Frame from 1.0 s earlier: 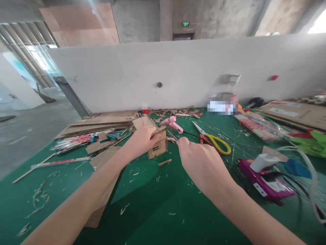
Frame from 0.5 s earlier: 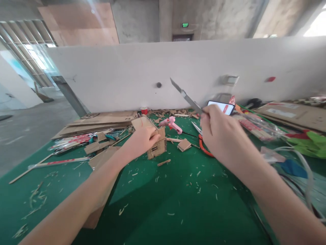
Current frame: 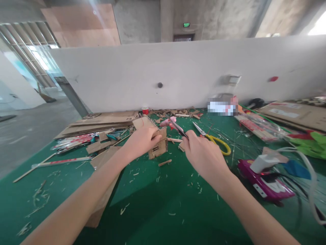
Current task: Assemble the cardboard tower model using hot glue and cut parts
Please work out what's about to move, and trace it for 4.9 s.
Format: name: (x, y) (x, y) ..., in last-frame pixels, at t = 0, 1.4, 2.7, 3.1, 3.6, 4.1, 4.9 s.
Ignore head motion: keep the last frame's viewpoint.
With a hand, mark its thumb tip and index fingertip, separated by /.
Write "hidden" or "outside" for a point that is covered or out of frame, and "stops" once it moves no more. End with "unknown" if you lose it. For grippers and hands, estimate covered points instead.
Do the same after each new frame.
metal utility knife: (180, 131) (171, 134) (182, 136) (173, 141) (175, 144) (172, 138) (174, 146)
left hand: (160, 136)/(153, 141) (162, 132)/(159, 138) (161, 132)/(156, 138) stops
right hand: (186, 139)/(188, 141) (183, 150)/(178, 142) (185, 147)/(182, 148) (179, 153)/(177, 153) (182, 155)/(180, 155) (180, 149)/(178, 146) (183, 154)/(182, 154)

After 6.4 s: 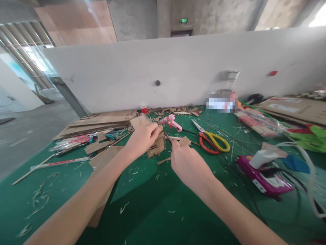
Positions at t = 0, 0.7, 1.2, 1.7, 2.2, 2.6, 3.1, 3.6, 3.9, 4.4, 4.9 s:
metal utility knife: (169, 138) (174, 135) (183, 138) (193, 141) stops
left hand: (160, 129)/(154, 137) (159, 130)/(153, 136) (159, 134)/(157, 136) (157, 135)/(155, 137) (157, 135)/(155, 137) (155, 132)/(155, 133) (149, 140)/(138, 143) (148, 139)/(140, 143) (148, 138)/(142, 143) (135, 115)/(137, 128) (146, 127)/(143, 129)
right hand: (178, 152)/(176, 149) (183, 148)/(180, 147) (178, 136)/(173, 130) (165, 133)/(159, 136) (165, 135)/(162, 135) (163, 137)/(158, 135) (161, 135)/(158, 137) (161, 136)/(158, 138) (160, 136)/(157, 138) (165, 132)/(160, 132) (174, 126)/(176, 124)

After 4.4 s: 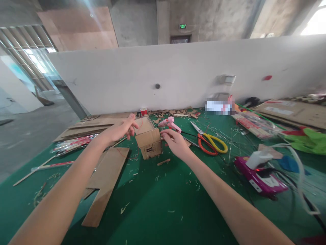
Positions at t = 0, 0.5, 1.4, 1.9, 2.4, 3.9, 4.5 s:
cardboard tower model: (147, 137) (149, 136) (137, 125) stops
pink hot glue gun: (170, 124) (169, 123) (173, 139) (173, 139) (170, 142) (172, 140) (162, 149)
left hand: (136, 117)/(138, 130) (146, 129)/(143, 131) (137, 124)/(135, 121) (138, 125)/(136, 122) stops
right hand: (164, 134)/(160, 134) (173, 128)/(175, 126) (171, 147)/(168, 143) (170, 146)/(166, 142) (167, 150)/(163, 141) (169, 148)/(166, 142) (160, 158)/(164, 158)

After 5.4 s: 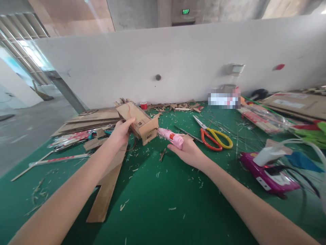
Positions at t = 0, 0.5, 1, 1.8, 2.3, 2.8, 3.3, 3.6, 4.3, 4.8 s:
cardboard tower model: (138, 121) (138, 120) (134, 108) (153, 107) (156, 111) stops
pink hot glue gun: (172, 137) (160, 147) (188, 126) (164, 138) (160, 141) (160, 141) (164, 136) (168, 133) (169, 133) (164, 137)
left hand: (138, 119)/(137, 118) (138, 119)/(136, 118) (138, 116)/(129, 107) (153, 124)/(144, 105) (155, 125)/(148, 109) stops
right hand: (169, 145)/(167, 140) (158, 158)/(165, 157) (180, 135)/(177, 135) (162, 147)/(168, 153) (158, 151)/(166, 156) (158, 150)/(167, 156) (161, 142)/(171, 151) (164, 139)/(173, 147) (165, 138)/(172, 145) (159, 144)/(169, 153)

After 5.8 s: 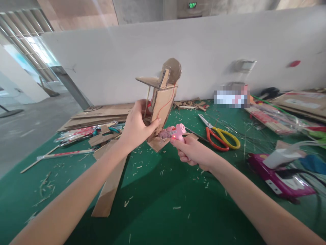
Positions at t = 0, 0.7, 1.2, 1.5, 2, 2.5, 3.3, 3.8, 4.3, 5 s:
cardboard tower model: (161, 104) (163, 106) (164, 106) (164, 107) (163, 106) (159, 103) (145, 110) stops
pink hot glue gun: (174, 133) (179, 129) (180, 128) (179, 129) (172, 132) (168, 136) (184, 114) (174, 114) stops
left hand: (158, 120)/(152, 107) (159, 121)/(153, 106) (159, 122)/(153, 106) (159, 122)/(154, 107) (160, 122)/(153, 108) (158, 121)/(149, 106) (145, 115)/(137, 107) (143, 115)/(139, 106) (147, 116)/(138, 100) (139, 112)/(141, 107)
right hand: (169, 138)/(179, 148) (175, 134)/(182, 142) (176, 133)/(183, 141) (174, 135)/(181, 142) (169, 137)/(174, 148) (165, 142)/(172, 154) (180, 122)/(182, 125) (174, 121)/(174, 118) (171, 120)/(172, 119) (176, 118)/(184, 120)

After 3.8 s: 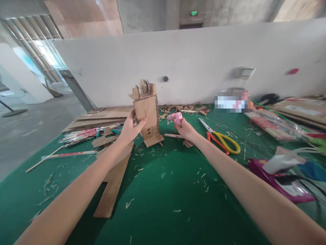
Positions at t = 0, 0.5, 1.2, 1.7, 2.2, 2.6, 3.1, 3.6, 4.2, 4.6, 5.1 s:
left hand: (147, 119)/(143, 109) (150, 120)/(142, 105) (143, 116)/(144, 111) (139, 115)/(138, 119) (133, 107)/(135, 114) (122, 86)/(130, 94) (129, 79)/(135, 88) (120, 72)/(124, 75) (129, 98)/(125, 86) (149, 110)/(135, 92) (143, 104)/(132, 91)
right hand: (175, 125)/(176, 122) (173, 124)/(174, 123) (178, 122)/(185, 124) (154, 120)/(158, 112) (152, 118)/(155, 109) (153, 118)/(156, 111) (154, 114)/(157, 108) (153, 120)/(157, 111) (160, 128)/(163, 119) (163, 141)/(164, 133) (163, 140)/(163, 137)

